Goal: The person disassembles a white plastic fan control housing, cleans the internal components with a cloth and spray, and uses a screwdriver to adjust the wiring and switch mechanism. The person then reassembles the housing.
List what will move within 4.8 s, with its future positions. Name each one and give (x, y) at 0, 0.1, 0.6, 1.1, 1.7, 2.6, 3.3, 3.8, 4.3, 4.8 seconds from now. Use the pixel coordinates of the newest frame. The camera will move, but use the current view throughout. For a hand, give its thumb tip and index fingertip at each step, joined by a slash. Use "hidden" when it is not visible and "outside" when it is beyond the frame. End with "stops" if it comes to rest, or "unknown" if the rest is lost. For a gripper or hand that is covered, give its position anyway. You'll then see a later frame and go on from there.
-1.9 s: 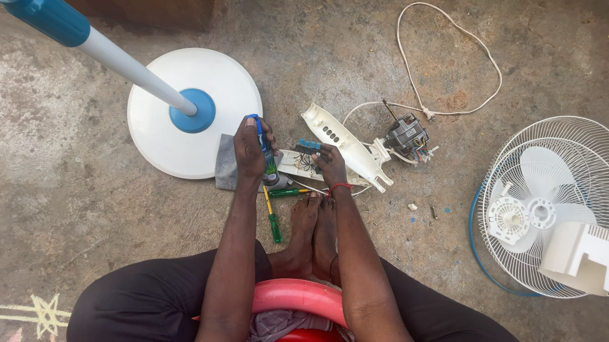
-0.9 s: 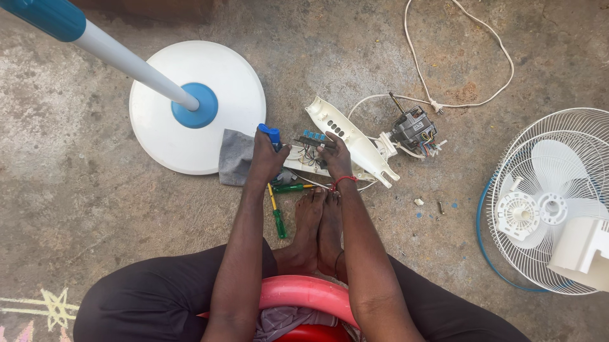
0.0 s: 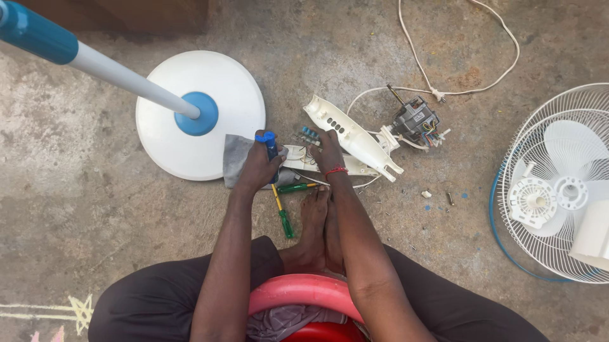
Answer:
small bottle with blue cap: (271, 149) (270, 147) (286, 141) (283, 141) (274, 141) (270, 138) (257, 149) (264, 150) (267, 143) (271, 153)
left hand: (284, 155)/(273, 135) (282, 154)/(271, 134) (289, 152)/(292, 121) (293, 149)/(289, 125) (283, 152)/(272, 134) (260, 153)/(270, 132) (271, 150)/(275, 139) (274, 148)/(277, 135) (271, 157)/(268, 134) (279, 162)/(275, 143)

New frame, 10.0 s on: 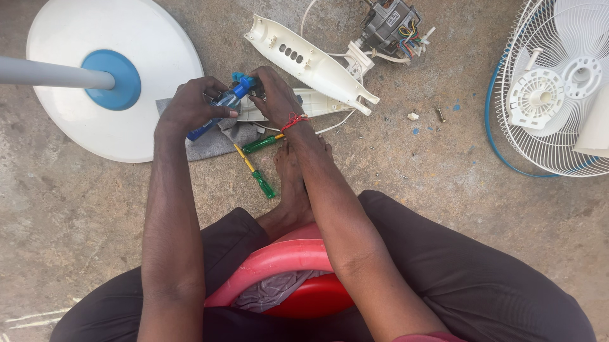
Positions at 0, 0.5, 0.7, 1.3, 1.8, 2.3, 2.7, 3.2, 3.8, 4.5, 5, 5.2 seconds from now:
small bottle with blue cap: (223, 105) (226, 107) (227, 108) (208, 94) (176, 65) (168, 77) (180, 83) (177, 87) hidden hidden hidden hidden
gray cloth: (211, 139) (211, 139) (211, 139) (211, 139) (211, 139) (211, 139) (211, 139) (211, 139) (187, 132) (197, 141) (196, 146) (182, 151)
left hand: (236, 120)/(223, 95) (239, 122)/(227, 95) (240, 123)/(227, 96) (223, 104)/(209, 73) (196, 66)/(169, 43) (186, 81)/(143, 44) (194, 85)/(172, 54) (184, 81)/(165, 53) (173, 161)/(151, 162) (209, 179)/(177, 175) (213, 184)/(191, 177) (200, 187)/(193, 188)

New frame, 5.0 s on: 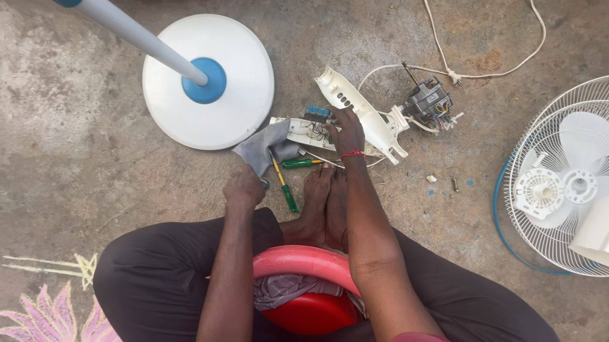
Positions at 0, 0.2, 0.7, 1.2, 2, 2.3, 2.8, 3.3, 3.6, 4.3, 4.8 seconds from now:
left hand: (261, 184)/(244, 173) (247, 185)/(239, 185) (213, 150)/(201, 151) (305, 119)/(309, 110) (303, 119)/(314, 108) (303, 119)/(316, 108) (305, 123)/(314, 103) (305, 123)/(318, 110) (307, 128)/(310, 102) (321, 131)/(312, 124) (321, 133)/(314, 129)
right hand: (322, 127)/(328, 107) (324, 127)/(330, 107) (322, 128)/(327, 107) (324, 127)/(328, 107) (324, 128)/(325, 108) (324, 128)/(324, 107) (324, 126)/(325, 108) (323, 130)/(322, 109) (327, 125)/(321, 108) (321, 120)/(322, 124) (329, 121)/(328, 121)

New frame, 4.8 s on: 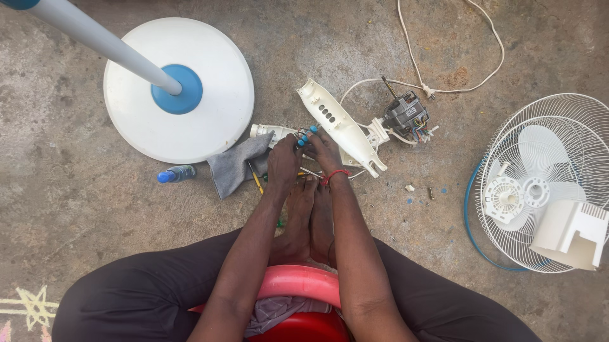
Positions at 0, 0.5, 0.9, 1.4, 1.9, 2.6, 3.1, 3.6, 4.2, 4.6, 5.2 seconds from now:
right hand: (311, 134)/(308, 132) (315, 131)/(307, 134) (310, 138)/(318, 128) (313, 137)/(313, 130) (321, 132)/(316, 129) (316, 136)/(314, 129) (324, 132)/(316, 131) (312, 140)/(314, 128) (319, 135)/(316, 128) (326, 132)/(318, 130) (313, 138)/(313, 131)

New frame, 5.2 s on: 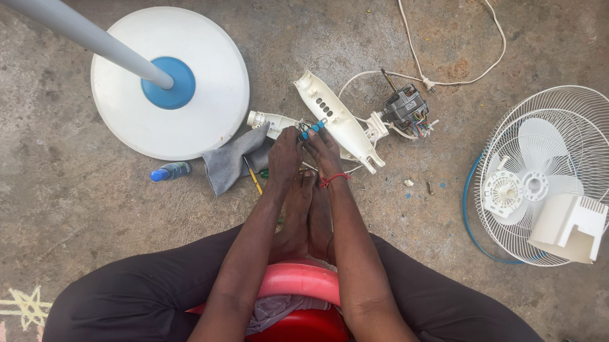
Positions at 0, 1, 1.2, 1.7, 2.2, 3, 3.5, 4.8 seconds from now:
switch assembly with blue buttons: (312, 130) (310, 127) (310, 128) (303, 119) (301, 122) stops
left hand: (304, 141)/(297, 136) (301, 138)/(296, 134) (301, 137)/(295, 134) (297, 127)/(291, 125) (297, 135)/(300, 113) (288, 127)/(287, 120) stops
right hand: (312, 132)/(311, 124) (315, 126)/(310, 124) (317, 123)/(310, 124) (322, 117)/(320, 116) (316, 121)/(321, 105) (315, 141)/(311, 117) (313, 134)/(316, 109) (312, 138)/(304, 117)

